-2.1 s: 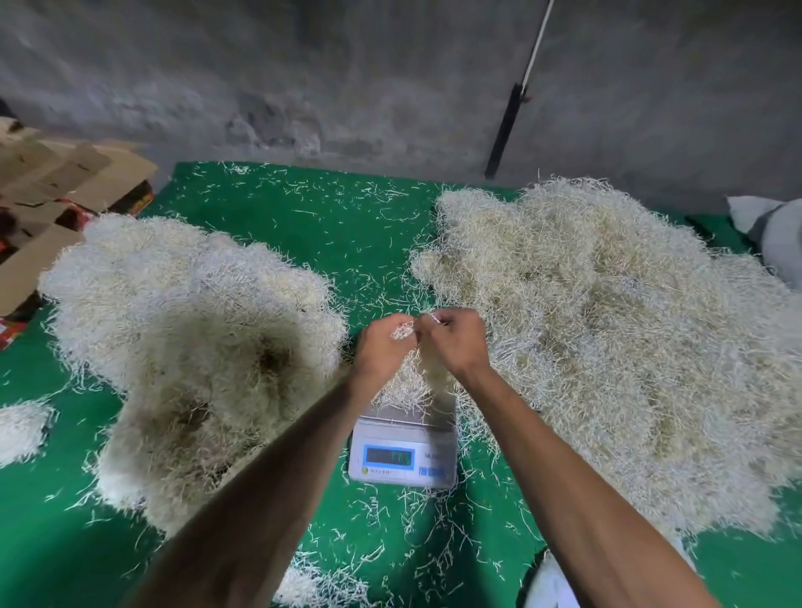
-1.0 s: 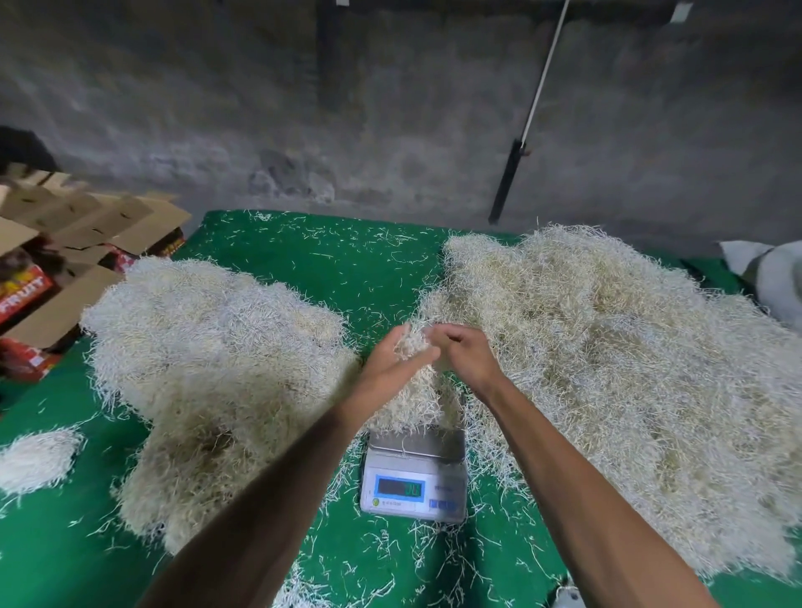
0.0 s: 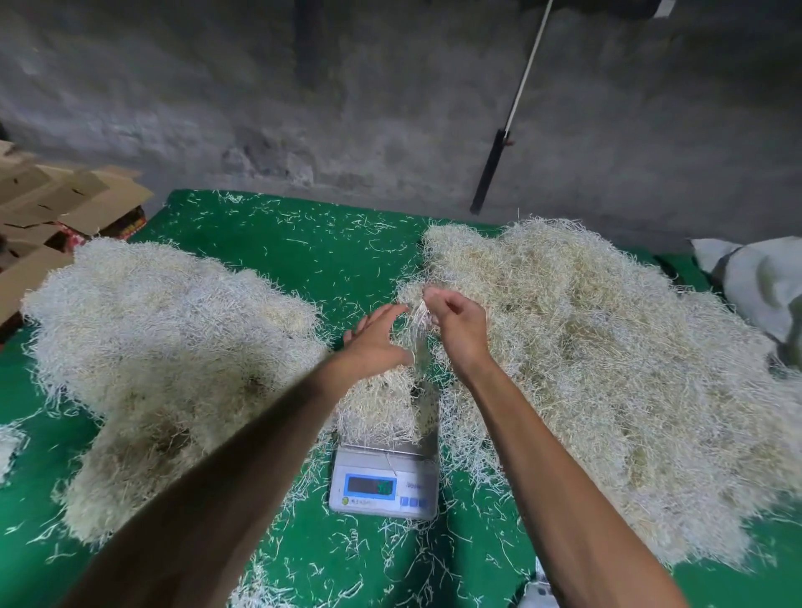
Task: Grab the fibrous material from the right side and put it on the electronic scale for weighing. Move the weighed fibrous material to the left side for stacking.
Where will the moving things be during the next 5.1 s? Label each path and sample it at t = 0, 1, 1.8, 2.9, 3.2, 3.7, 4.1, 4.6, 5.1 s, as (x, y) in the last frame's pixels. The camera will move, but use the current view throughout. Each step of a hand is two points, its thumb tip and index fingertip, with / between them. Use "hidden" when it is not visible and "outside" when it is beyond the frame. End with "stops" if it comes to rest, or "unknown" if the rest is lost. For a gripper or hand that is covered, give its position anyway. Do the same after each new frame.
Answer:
bunch of pale shredded fibers: (380, 401) (382, 410) (397, 404) (397, 404) (383, 391) (353, 408) (321, 391) (294, 403) (251, 385)
left hand: (409, 361)/(406, 307) (390, 362)/(374, 345) (390, 357)/(377, 368) (356, 427)/(345, 409) (382, 414)/(392, 417) (340, 385)/(367, 388) (316, 376)/(324, 379) (260, 386)/(293, 387) (182, 374)/(254, 386)
right hand: (428, 294)/(422, 294) (467, 388)/(476, 369) (463, 393)/(464, 390) (442, 420)/(454, 405) (372, 378)/(394, 369) (358, 408)/(342, 404) (311, 415)/(297, 372) (242, 395)/(250, 346) (197, 369)/(192, 392)

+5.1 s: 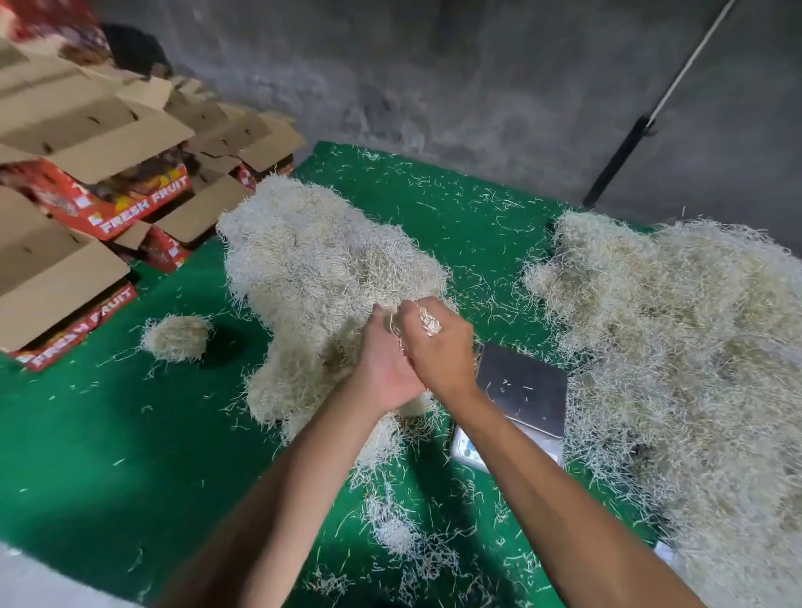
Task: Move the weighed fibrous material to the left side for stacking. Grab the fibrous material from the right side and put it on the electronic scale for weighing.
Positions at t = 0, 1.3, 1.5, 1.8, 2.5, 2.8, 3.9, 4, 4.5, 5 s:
bunch of pale shredded fibers: (414, 328) (228, 335) stops
bunch of pale shredded fibers: hidden hidden hidden hidden (617, 388) (616, 383) (654, 324) (658, 329) (659, 271) (593, 259)
left hand: (390, 304)/(439, 328) (480, 326)/(504, 345) (555, 342)/(574, 364) (626, 369)/(610, 374) (595, 395)/(612, 367) (618, 385)/(660, 354) (699, 310)/(646, 272) (709, 321)/(661, 282) (671, 234)/(679, 253) (590, 230)/(603, 245)
right hand: (409, 301)/(400, 320) (519, 338)/(503, 326) (592, 364)/(588, 354) (636, 399)/(644, 384) (667, 388)/(672, 383) (679, 398)/(665, 398) (714, 368)/(757, 356) (687, 356)/(761, 313) (690, 383)/(678, 403) (714, 411)/(714, 417)

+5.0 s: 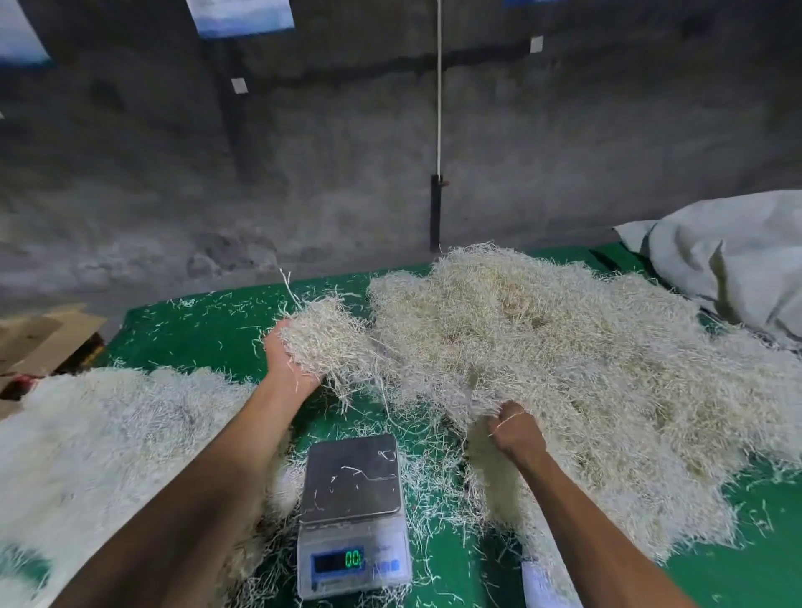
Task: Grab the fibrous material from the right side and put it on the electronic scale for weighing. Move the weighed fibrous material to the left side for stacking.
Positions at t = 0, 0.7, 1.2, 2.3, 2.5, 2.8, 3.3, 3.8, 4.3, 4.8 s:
bunch of pale shredded fibers: (325, 338) (358, 333) (311, 382) (344, 470) (344, 470) (344, 470) (344, 470) (344, 470) (356, 465) (362, 473)
left hand: (294, 322)/(317, 328) (333, 301)/(343, 307) (298, 366)/(272, 380) (280, 463)/(279, 487) (273, 508)/(284, 516) outside outside outside (351, 465)/(339, 432) (353, 492)/(347, 469)
right hand: (490, 414)/(498, 417) (362, 306)/(391, 297) (279, 396)/(325, 354) (400, 441)/(406, 454) (411, 514)/(417, 503) outside/(416, 575) outside (384, 564)/(384, 573) (374, 454)/(392, 438) (441, 403)/(436, 416)

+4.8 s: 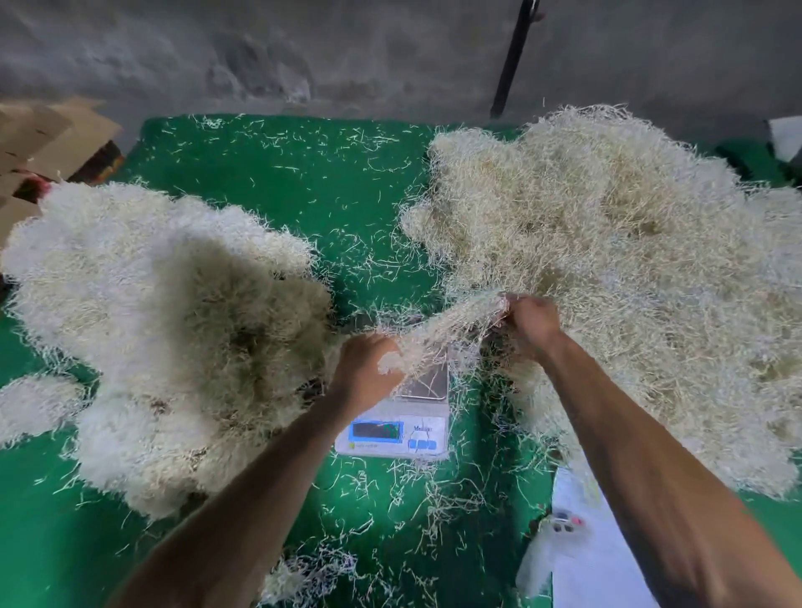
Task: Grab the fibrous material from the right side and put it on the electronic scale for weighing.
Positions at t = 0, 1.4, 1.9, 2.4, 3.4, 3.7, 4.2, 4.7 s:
bunch of pale shredded fibers: (407, 353) (403, 353) (411, 346) (386, 356) (388, 352) (411, 343) (432, 332) (405, 339)
left hand: (399, 373)/(396, 349) (399, 366)/(392, 341) (418, 346)/(390, 310) (353, 489)/(331, 446) (370, 381)/(349, 348) (418, 347)/(398, 302) (439, 325)/(413, 295) (377, 341)/(379, 347)
right hand: (513, 303)/(504, 315) (495, 308)/(484, 318) (501, 306)/(514, 293) (430, 465)/(447, 448) (430, 370)/(422, 363) (433, 350)/(428, 323) (477, 292)/(473, 282) (579, 249)/(577, 255)

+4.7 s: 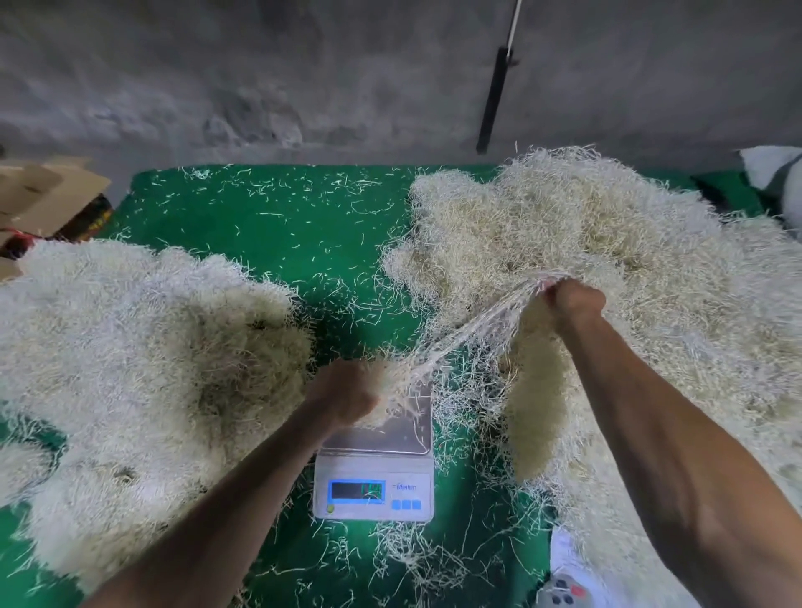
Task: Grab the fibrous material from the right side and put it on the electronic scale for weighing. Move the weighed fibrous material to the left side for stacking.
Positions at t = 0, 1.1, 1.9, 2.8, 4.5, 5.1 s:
bunch of pale shredded fibers: (386, 389) (371, 400) (363, 395) (363, 395) (251, 417) (243, 390)
left hand: (354, 394)/(356, 401) (379, 337)/(373, 361) (348, 493)/(315, 442) (334, 536)/(318, 500) (285, 424)/(293, 403) (200, 357)/(222, 353)
right hand: (558, 289)/(558, 295) (522, 320)/(526, 307) (457, 493)/(458, 453) (396, 539)/(420, 548) (174, 429)/(175, 393) (167, 383)/(168, 366)

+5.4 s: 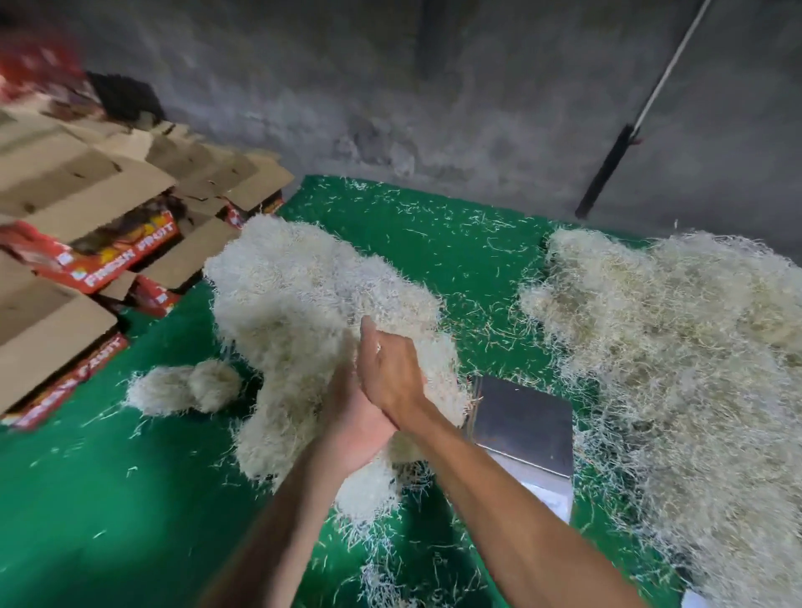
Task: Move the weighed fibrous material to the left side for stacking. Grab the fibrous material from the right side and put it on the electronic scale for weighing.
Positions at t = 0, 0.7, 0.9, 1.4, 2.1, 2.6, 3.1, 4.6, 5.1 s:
bunch of pale shredded fibers: (372, 364) (255, 383) (255, 383) hidden hidden hidden hidden hidden hidden
bunch of pale shredded fibers: hidden hidden hidden hidden (660, 391) (744, 302) (801, 263) (754, 276) (700, 253)
left hand: (404, 388)/(404, 370) (399, 367)/(399, 358) (517, 363)/(541, 385) (652, 379)/(628, 385) (665, 349)/(639, 359) outside outside/(778, 202) outside/(702, 229) (674, 213)/(692, 245)
right hand: (371, 318)/(367, 363) (414, 354)/(414, 335) (527, 381)/(530, 362) (644, 429)/(664, 397) (657, 421)/(681, 401) (695, 385)/(713, 403) outside/(794, 270) (709, 349)/(710, 366) (687, 406)/(679, 395)

